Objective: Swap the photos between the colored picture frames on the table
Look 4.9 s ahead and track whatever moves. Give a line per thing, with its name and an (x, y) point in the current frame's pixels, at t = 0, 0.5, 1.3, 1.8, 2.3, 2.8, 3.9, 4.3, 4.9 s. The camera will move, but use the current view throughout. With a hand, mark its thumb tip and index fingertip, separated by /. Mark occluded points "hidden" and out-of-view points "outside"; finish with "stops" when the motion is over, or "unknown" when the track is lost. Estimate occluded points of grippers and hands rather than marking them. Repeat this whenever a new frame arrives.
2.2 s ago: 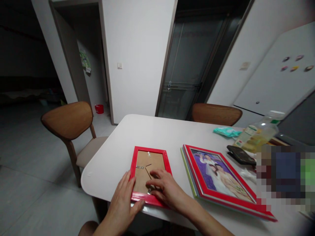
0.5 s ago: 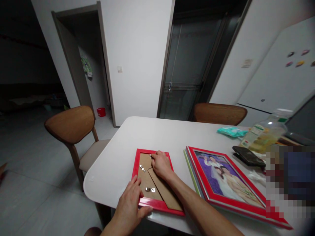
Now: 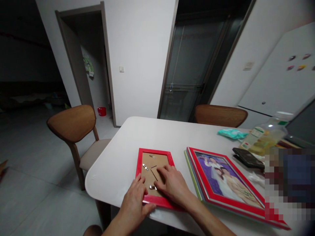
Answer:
red picture frame: (157, 178) (163, 184) (160, 177) (163, 177) (160, 182) (163, 182) stops
brown backing board: (157, 176) (157, 169) (137, 172) (117, 175) stops
wedding photo of couple in red dress and dark suit: hidden hidden (159, 175) (158, 169) (133, 173) (138, 175) (157, 172) (164, 177) (160, 178)
left hand: (152, 207)/(148, 198) (146, 178)/(142, 167) unknown
right hand: (156, 178)/(156, 169) (159, 173)/(155, 165) (178, 174)/(176, 161) (174, 168)/(177, 152) (177, 176)/(175, 165) (176, 177)/(174, 167) (168, 170)/(161, 161) (174, 170)/(167, 160) (169, 170)/(169, 162)

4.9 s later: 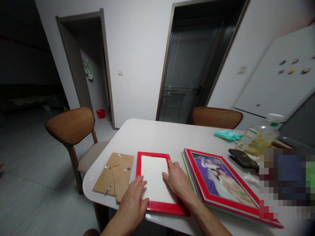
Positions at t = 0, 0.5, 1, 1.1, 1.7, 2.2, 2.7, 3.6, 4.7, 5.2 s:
red picture frame: (158, 182) (158, 182) (158, 182) (158, 182) (158, 178) (157, 178) (157, 179) (156, 179) (157, 180) (154, 164)
brown backing board: (115, 174) (116, 176) (142, 177) (152, 180) (157, 176) (156, 177) (156, 177) (156, 177) (156, 177) (153, 162)
wedding photo of couple in red dress and dark suit: (157, 179) (163, 166) (163, 166) (163, 166) hidden hidden hidden hidden hidden hidden
left hand: (143, 198)/(146, 182) (104, 204)/(108, 185) (133, 198)/(134, 183) (144, 201)/(146, 186) (156, 210)/(154, 194) (155, 210)/(152, 199) (152, 211)/(150, 199) (150, 210)/(150, 201) (150, 212)/(149, 202) (150, 189)/(146, 190)
right hand: (166, 171)/(167, 163) (115, 199)/(120, 182) (156, 192)/(149, 176) (167, 195)/(160, 180) (167, 191)/(162, 182) (160, 201)/(155, 199) (165, 175)/(163, 171) (144, 169)/(144, 175) (153, 155)/(153, 157) (179, 167)/(168, 162)

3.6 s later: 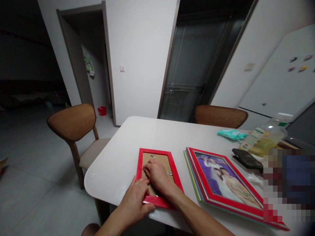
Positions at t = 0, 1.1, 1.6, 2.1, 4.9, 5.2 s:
red picture frame: (158, 177) (159, 178) (156, 163) (221, 168) (165, 138) (167, 138)
brown backing board: (157, 176) (157, 176) (156, 161) hidden hidden hidden
wedding photo of couple in red dress and dark suit: hidden hidden hidden (221, 165) (165, 136) (167, 136)
stack of frames topped by a red frame with a purple photo: (226, 180) (226, 180) (226, 180) (226, 180) (164, 153) (164, 140)
left hand: (152, 208)/(151, 199) (151, 210)/(151, 200) (152, 188)/(147, 188) (204, 179)/(180, 151) (148, 140)/(148, 138) (163, 134)/(151, 120)
right hand: (145, 167)/(146, 173) (154, 153)/(155, 155) (181, 166)/(170, 161) (231, 170)/(218, 164) (183, 142)/(180, 139) (176, 134)/(180, 119)

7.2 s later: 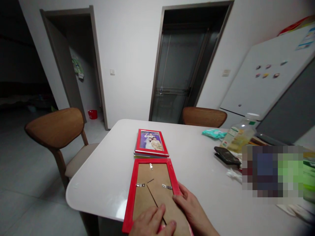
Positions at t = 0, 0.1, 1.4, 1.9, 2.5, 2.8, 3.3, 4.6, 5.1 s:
red picture frame: (154, 195) (154, 195) (152, 192) (152, 193) (152, 193) (152, 194) (152, 194) (156, 193) (162, 198)
brown backing board: (154, 194) (154, 194) (152, 191) (152, 191) (152, 191) (152, 191) (152, 191) (113, 185) (109, 187)
left hand: (167, 233)/(172, 222) (166, 227)/(172, 220) (135, 196)/(135, 177) (135, 195)/(135, 178) (135, 195)/(135, 178) (135, 196)/(134, 178) (135, 196)/(134, 178) (106, 177)/(105, 177) (173, 231)/(166, 188)
right hand: (173, 194)/(166, 177) (172, 193)/(168, 177) (157, 216)/(148, 212) (143, 190)/(139, 187) (138, 181)/(137, 183) (146, 170)/(145, 171) (150, 176)/(148, 168) (175, 186)/(171, 172) (178, 181)/(180, 166)

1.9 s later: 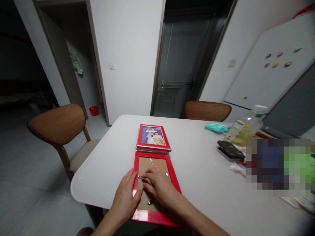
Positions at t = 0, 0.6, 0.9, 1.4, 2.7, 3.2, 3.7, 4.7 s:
red picture frame: (155, 186) (155, 186) (155, 187) (155, 187) (159, 187) (165, 192) stops
brown backing board: (154, 184) (154, 184) (154, 184) (154, 184) (116, 179) (111, 182) stops
wedding photo of couple in red dress and dark suit: hidden hidden hidden hidden (159, 184) (164, 184) (138, 179) (139, 185)
left hand: (138, 188)/(137, 172) (138, 189)/(137, 172) (138, 189)/(136, 172) (138, 189)/(136, 172) (109, 172)/(107, 171) (176, 222)/(169, 182) (129, 188)/(127, 172) (132, 220)/(144, 193)
right hand: (145, 183)/(142, 181) (140, 175)/(140, 177) (148, 164)/(148, 165) (152, 170)/(150, 163) (178, 180)/(174, 166) (181, 175)/(183, 160) (183, 177)/(181, 165) (155, 182)/(153, 166)

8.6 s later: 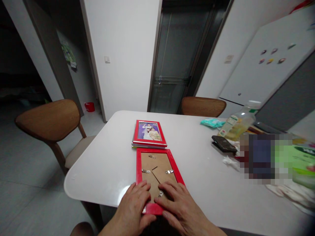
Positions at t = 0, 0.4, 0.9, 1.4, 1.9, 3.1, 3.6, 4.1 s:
red picture frame: (158, 179) (158, 179) (159, 180) (159, 181) (159, 181) (187, 181) (213, 182) (208, 175)
brown backing board: (158, 176) (158, 178) (158, 178) (158, 178) (158, 178) (180, 179) hidden hidden
wedding photo of couple in red dress and dark suit: hidden hidden hidden hidden hidden hidden (215, 181) (208, 173)
right hand: (166, 211)/(155, 201) (168, 197)/(160, 189) (172, 176)/(169, 177) (148, 171)/(146, 175) (145, 169)/(144, 176) (181, 179)/(164, 180) (219, 168)/(219, 161) (217, 161)/(215, 159)

